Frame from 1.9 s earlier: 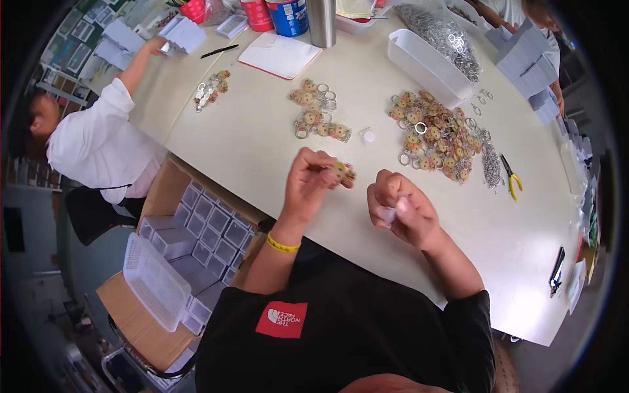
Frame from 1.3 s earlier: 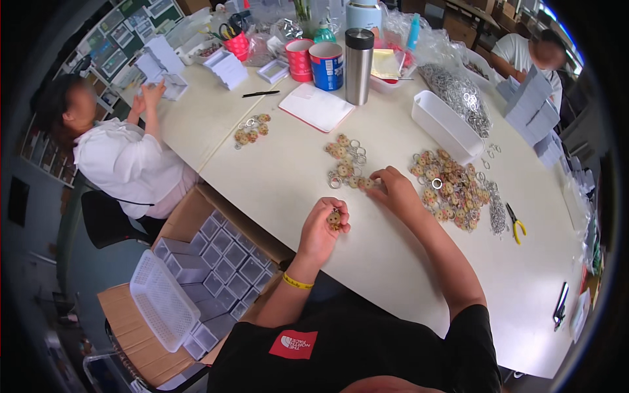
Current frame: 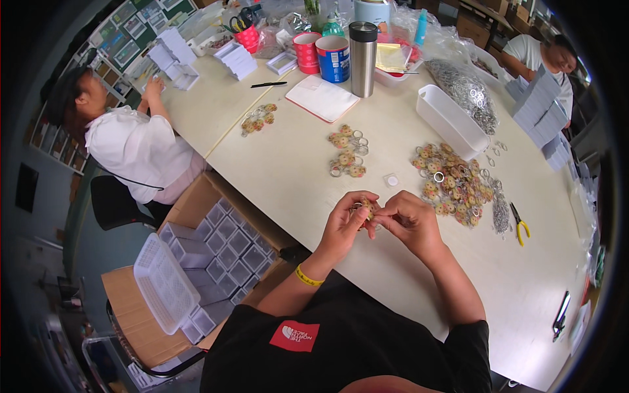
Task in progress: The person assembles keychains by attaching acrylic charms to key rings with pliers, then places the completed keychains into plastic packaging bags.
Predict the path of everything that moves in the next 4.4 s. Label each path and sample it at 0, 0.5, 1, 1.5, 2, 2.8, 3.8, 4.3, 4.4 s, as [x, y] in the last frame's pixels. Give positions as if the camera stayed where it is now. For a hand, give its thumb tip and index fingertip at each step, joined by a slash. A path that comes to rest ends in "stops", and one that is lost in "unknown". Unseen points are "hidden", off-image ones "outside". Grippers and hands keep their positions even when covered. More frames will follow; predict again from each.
cartoon charm keychain bunch: [362, 210] [361, 211] [369, 216] [372, 223] [374, 214] [358, 214] [358, 217] [355, 227] [358, 223]
cartoon charm keychain: [369, 208] [371, 210] [376, 212] [372, 221] [377, 211] [364, 214] hidden hidden hidden
left hand: [363, 205]/[374, 198] [373, 207]/[379, 195] [376, 216]/[385, 204] [368, 220]/[379, 210] [372, 211]/[381, 204] [350, 217]/[361, 194] [355, 217]/[365, 200] [362, 232]/[365, 214] [366, 228]/[366, 209]
right hand: [376, 220]/[380, 216] [381, 218]/[383, 210] [382, 221]/[388, 215] [438, 173]/[443, 171] [377, 220]/[383, 209] [373, 230]/[375, 219] [369, 227]/[375, 218] [366, 235]/[372, 227] [370, 223]/[375, 218]

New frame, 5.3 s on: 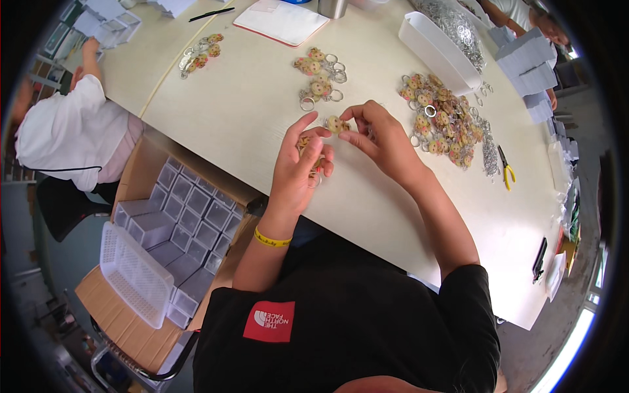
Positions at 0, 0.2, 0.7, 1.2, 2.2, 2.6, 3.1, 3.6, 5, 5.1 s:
cartoon charm keychain bunch: [309, 152] [318, 153] [332, 160] [335, 166] [335, 154] [331, 165] [336, 163] [347, 163] [346, 193] [346, 195]
cartoon charm keychain: [336, 125] [341, 142] [357, 152] [363, 158] [372, 143] [372, 156] [371, 155] [367, 162] hidden hidden
crumpled clear plastic film: [381, 159] [381, 156] hidden hidden [399, 148] [397, 152] [396, 157] [395, 162] [389, 188] [389, 187]
left hand: [314, 138]/[316, 121] [335, 150]/[337, 129] [355, 158]/[351, 141] [354, 160]/[355, 138] [349, 147]/[349, 139] [364, 167]/[360, 138] [364, 168]/[358, 140] [367, 175]/[356, 150] [367, 215]/[349, 189] [368, 219]/[350, 193]
right hand: [343, 137]/[348, 119] [350, 158]/[351, 136] [365, 167]/[367, 159] [365, 164]/[372, 155] [379, 148]/[380, 142] [382, 151]/[374, 160] [377, 167]/[379, 161] [375, 164]/[379, 159] [372, 210]/[367, 194] [370, 208]/[366, 195]

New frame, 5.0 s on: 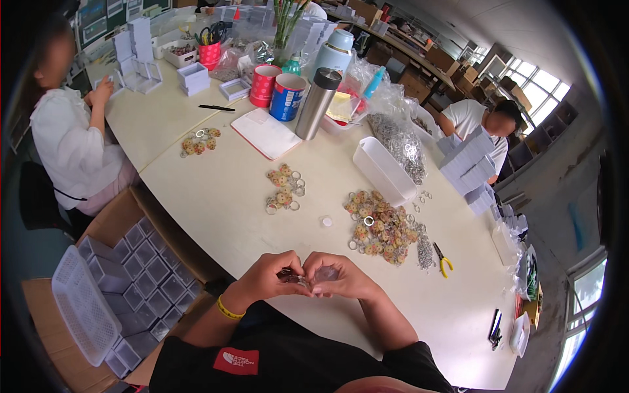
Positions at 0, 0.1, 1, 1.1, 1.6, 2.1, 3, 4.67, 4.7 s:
cartoon charm keychain bunch: [293, 277] [294, 277] [300, 260] [284, 241] [246, 240] [267, 230] [304, 247] [310, 245] [309, 245]
cartoon charm keychain: [281, 199] [281, 199] [281, 199] [281, 199] [285, 196] [293, 222] [323, 242] [317, 240] [316, 240]
crumpled clear plastic film: [326, 274] [326, 273] hidden hidden hidden hidden [344, 234] hidden hidden
left hand: [309, 296]/[296, 275] [309, 298]/[296, 277] [304, 270]/[290, 250] [269, 239]/[275, 235] [223, 219]/[244, 224] [282, 226]/[284, 216] [306, 246]/[308, 240] [311, 246]/[308, 227] [311, 246]/[309, 228]
right hand: [313, 290]/[309, 278] [310, 288]/[309, 278] [340, 227]/[344, 228] [356, 220]/[359, 219] [288, 203]/[290, 189] [296, 237]/[295, 216] [327, 237]/[328, 231] [324, 250]/[325, 241] [323, 252]/[325, 243]

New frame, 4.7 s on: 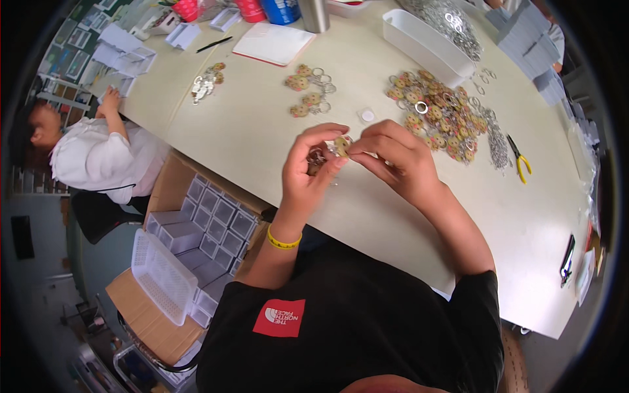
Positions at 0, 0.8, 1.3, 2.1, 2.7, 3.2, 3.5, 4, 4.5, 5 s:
cartoon charm keychain bunch: [316, 159] [325, 162] [334, 159] [307, 152] [272, 126] [232, 90] [234, 101] stops
cartoon charm keychain: [341, 146] [347, 154] [353, 151] [338, 174] hidden hidden hidden hidden hidden hidden
cartoon charm keychain: [300, 110] [300, 110] [300, 110] [300, 110] [300, 110] [298, 107] [316, 104] [352, 130] [344, 115] [364, 126]
crumpled clear plastic film: hidden hidden hidden [424, 102] [383, 103] [348, 106] [328, 108] [377, 121] [389, 139] [397, 114]
left hand: [343, 154]/[334, 132] [353, 161]/[348, 144] [360, 160]/[356, 144] [309, 148]/[312, 138] [286, 123]/[269, 115] [239, 87]/[227, 68] [310, 106]/[313, 94] [349, 107]/[351, 117] [312, 104]/[349, 115] [378, 136]/[370, 115]
right hand: [358, 159]/[355, 148] [362, 157]/[358, 149] [363, 155]/[365, 148] [416, 104]/[416, 100] [342, 119]/[352, 119] [305, 119]/[305, 115] [316, 110]/[322, 101] [359, 109]/[352, 117] [385, 105]/[375, 114] [390, 118]/[385, 111]

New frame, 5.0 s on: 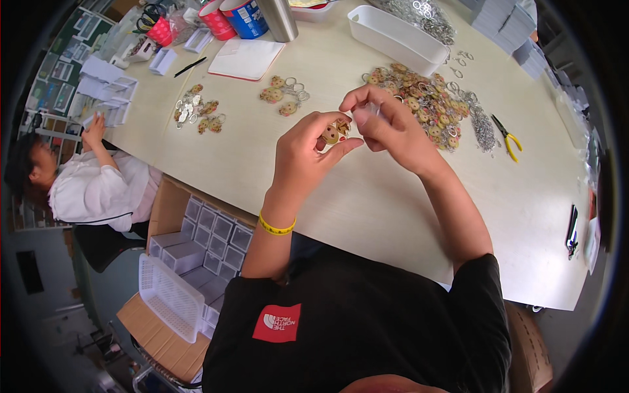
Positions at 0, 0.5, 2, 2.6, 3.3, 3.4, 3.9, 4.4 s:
cartoon charm keychain: [334, 131] [331, 140] [312, 154] [287, 136] [199, 105] [201, 103] [199, 106] [211, 105]
left hand: [351, 138]/[340, 119] [349, 149]/[321, 96] [334, 163]/[301, 103] [290, 139]/[286, 109] [211, 99]/[205, 92] [211, 100]/[203, 91] [208, 102]/[196, 93] [360, 152]/[371, 132]
right hand: [358, 119]/[353, 113] [351, 140]/[344, 125] [330, 157]/[326, 147] [345, 130]/[334, 143] [331, 127]/[331, 121] [332, 128]/[332, 123] [335, 141]/[328, 156] [422, 161]/[411, 165]

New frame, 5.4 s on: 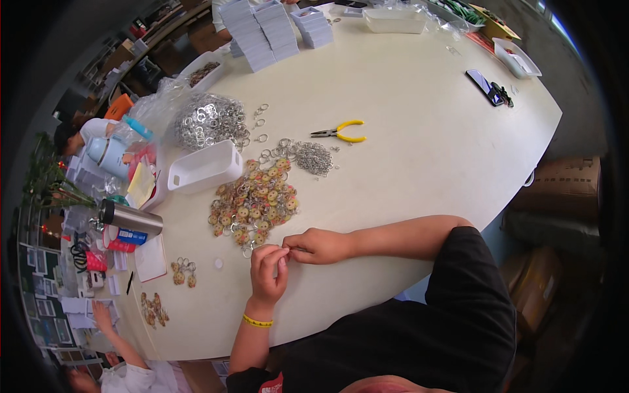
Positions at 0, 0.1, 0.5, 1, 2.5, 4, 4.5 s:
cartoon charm keychain: [192, 279] [192, 279] [192, 279] [192, 279] [244, 258] [248, 264] [252, 255]
left hand: [283, 259]/[286, 250] [278, 257]/[278, 248] [276, 252]/[281, 243] [235, 262]/[229, 252] [241, 267]/[221, 252] [249, 266]/[216, 246] [246, 265]/[234, 251]
right hand: [292, 257]/[287, 254] [292, 259]/[287, 258] [301, 388]/[291, 375] outside/[316, 385] [235, 262]/[229, 257] [245, 256]/[234, 252] [243, 255]/[238, 250]

